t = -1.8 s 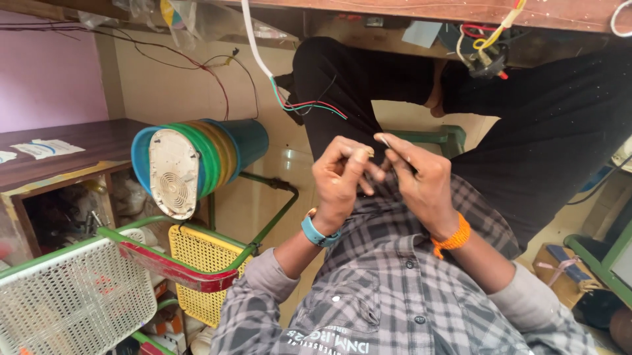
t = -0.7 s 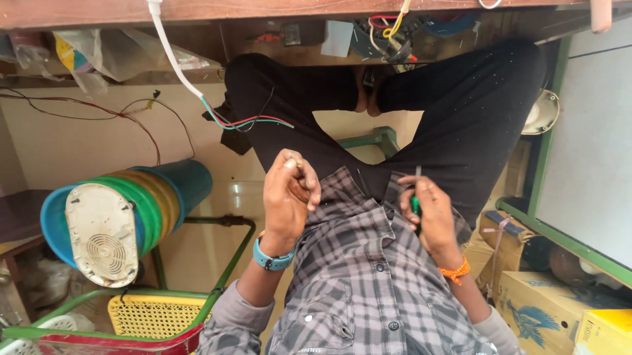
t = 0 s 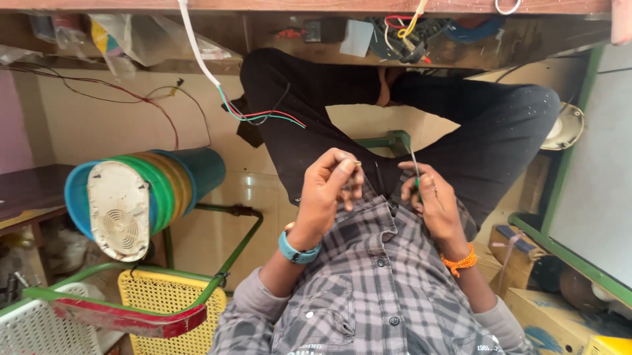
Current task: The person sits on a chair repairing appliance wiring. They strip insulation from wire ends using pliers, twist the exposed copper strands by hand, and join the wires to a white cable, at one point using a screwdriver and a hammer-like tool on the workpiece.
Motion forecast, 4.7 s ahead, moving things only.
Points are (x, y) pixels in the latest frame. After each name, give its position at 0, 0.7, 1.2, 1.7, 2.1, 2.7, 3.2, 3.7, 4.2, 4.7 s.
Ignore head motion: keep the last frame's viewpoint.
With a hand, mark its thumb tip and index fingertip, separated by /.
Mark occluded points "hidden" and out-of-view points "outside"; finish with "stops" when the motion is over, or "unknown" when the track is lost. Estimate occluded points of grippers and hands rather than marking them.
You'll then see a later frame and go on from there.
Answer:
green-handled screwdriver: (418, 178) (459, 142) (435, 149) (435, 148) (431, 141) (438, 120) (426, 91) (423, 80) (433, 83) (424, 108)
small brass terminal: (357, 163) (422, 120) (405, 127) (404, 124) (399, 120) (403, 100) (391, 84) (391, 75) (401, 74) (398, 85)
left hand: (348, 160)/(355, 167) (413, 114)/(415, 119) (396, 124)/(396, 129) (396, 121)/(394, 125) (391, 115)/(389, 121) (396, 96)/(395, 103) (385, 84)/(389, 84) (383, 77)/(393, 74) (393, 72)/(403, 69) (389, 77)/(396, 84)
right hand: (421, 170)/(400, 162) (450, 142)/(447, 127) (422, 157)/(427, 131) (424, 154)/(430, 130) (419, 147)/(423, 123) (427, 123)/(430, 100) (427, 102)/(426, 80) (430, 93)/(421, 62) (435, 95)/(428, 62) (419, 118)/(414, 86)

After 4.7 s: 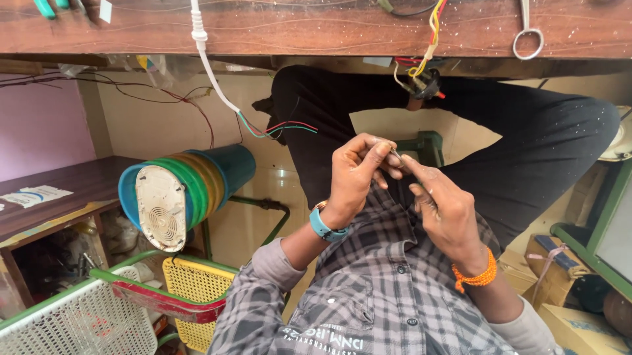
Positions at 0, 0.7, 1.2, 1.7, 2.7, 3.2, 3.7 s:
green-handled screwdriver: (417, 177) (387, 173) (441, 172) (460, 169) (449, 155) (414, 186) (417, 193)
small brass terminal: (392, 149) (363, 169) (402, 174) (427, 171) (407, 155) (386, 163) (388, 172)
left hand: (382, 143)/(391, 146) (354, 165)/(358, 167) (397, 181)/(398, 165) (425, 172)/(419, 170) (397, 156)/(403, 148) (377, 160)/(382, 162) (381, 172)/(385, 172)
right hand: (413, 186)/(406, 156) (364, 174)/(367, 164) (410, 173)/(428, 142) (430, 173)/(442, 135) (417, 155)/(423, 141) (408, 187)/(399, 165) (407, 190)/(401, 167)

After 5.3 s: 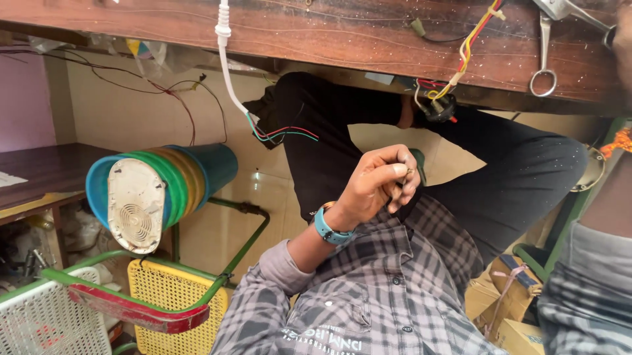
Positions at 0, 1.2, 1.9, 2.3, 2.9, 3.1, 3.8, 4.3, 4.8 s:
green-handled screwdriver: hidden (342, 181) (333, 188) (333, 187) (336, 187) (334, 187) (334, 186) (331, 185) (320, 193)
small brass terminal: (409, 170) (321, 188) (321, 190) (322, 188) (323, 187) (321, 188) (320, 187) (321, 187) (321, 194)
left hand: (402, 164)/(406, 172) (318, 188)/(322, 188) (319, 190)/(323, 189) (319, 188)/(324, 186) (320, 191)/(323, 189) (318, 191)/(322, 189) (317, 189)/(322, 188) (318, 186)/(322, 184) (318, 197)/(321, 193)
right hand: (566, 24)/(560, 1) (331, 179)/(326, 174) (325, 186)/(302, 172) (319, 183)/(298, 170) (320, 182)/(301, 171) (318, 183)/(299, 172) (317, 182)/(299, 171) (321, 183)/(304, 173) (327, 189)/(304, 183)

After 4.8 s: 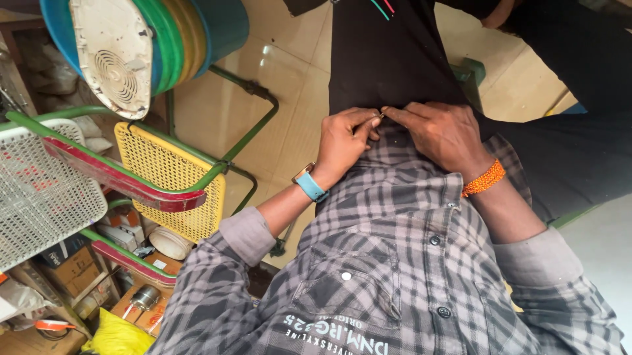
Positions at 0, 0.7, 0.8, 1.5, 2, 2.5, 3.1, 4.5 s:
green-handled screwdriver: (391, 119) (395, 129) (397, 130) (523, 138) (592, 154) outside (547, 112) outside
small brass terminal: (380, 115) (381, 122) (381, 121) (466, 96) (559, 103) outside hidden outside
left hand: (376, 118)/(380, 114) (374, 124)/(382, 113) (376, 123)/(381, 114) (459, 85)/(466, 90) (550, 94)/(539, 115) outside outside outside
right hand: (402, 116)/(373, 99) (393, 124)/(371, 109) (395, 123)/(372, 111) (477, 111)/(486, 89) (557, 112)/(573, 108) outside (557, 79)/(528, 71) outside

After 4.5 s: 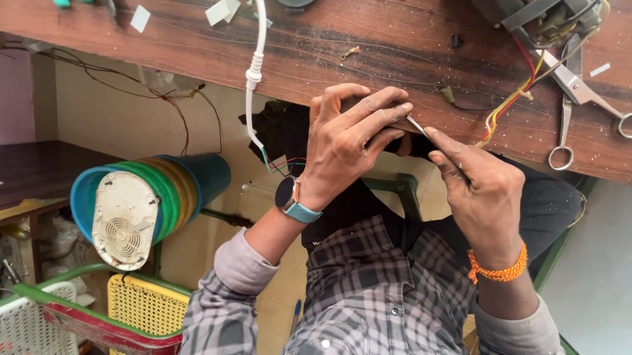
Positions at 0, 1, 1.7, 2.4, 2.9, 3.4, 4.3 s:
green-handled screwdriver: (441, 150) (447, 140) (459, 130) (491, 121) (550, 130) (548, 125) (543, 110)
small brass terminal: (407, 115) (419, 114) (424, 112) (427, 91) (429, 75) (432, 90) hidden
left hand: (399, 133)/(407, 104) (411, 141)/(416, 108) (412, 146)/(420, 109) (424, 97)/(409, 68) (439, 86)/(423, 65) (421, 95)/(423, 59) (414, 98)/(455, 50)
right hand: (430, 154)/(434, 126) (441, 157)/(445, 126) (467, 134)/(456, 119) (476, 126)/(480, 101) (526, 128)/(543, 107) (526, 125)/(544, 104) (524, 115)/(541, 89)

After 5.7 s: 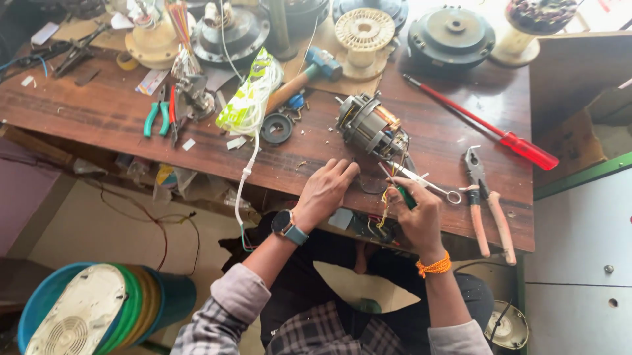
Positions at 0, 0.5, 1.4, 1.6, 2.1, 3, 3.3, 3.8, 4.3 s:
green-handled screwdriver: (399, 187) (418, 211) (382, 261) (378, 265) (381, 286) (375, 281) (383, 303) (380, 295) (377, 287)
small brass terminal: hidden hidden (367, 259) (363, 262) (353, 262) (352, 271) (357, 280) (352, 277) (352, 272)
left hand: (342, 180)/(355, 167) (337, 208)/(343, 197) (360, 260)/(361, 252) (355, 261)/(358, 259) (344, 258)/(350, 262) (346, 269)/(347, 273) (349, 275)/(349, 279) (348, 274)/(347, 281) (348, 269)/(345, 277)
right hand: (388, 187)/(391, 175) (405, 211)/(402, 201) (372, 260)/(371, 259) (371, 266)/(370, 262) (371, 286)/(372, 270) (375, 291)/(372, 274) (382, 285)/(366, 287) (379, 299)/(373, 286) (372, 291)/(373, 277)

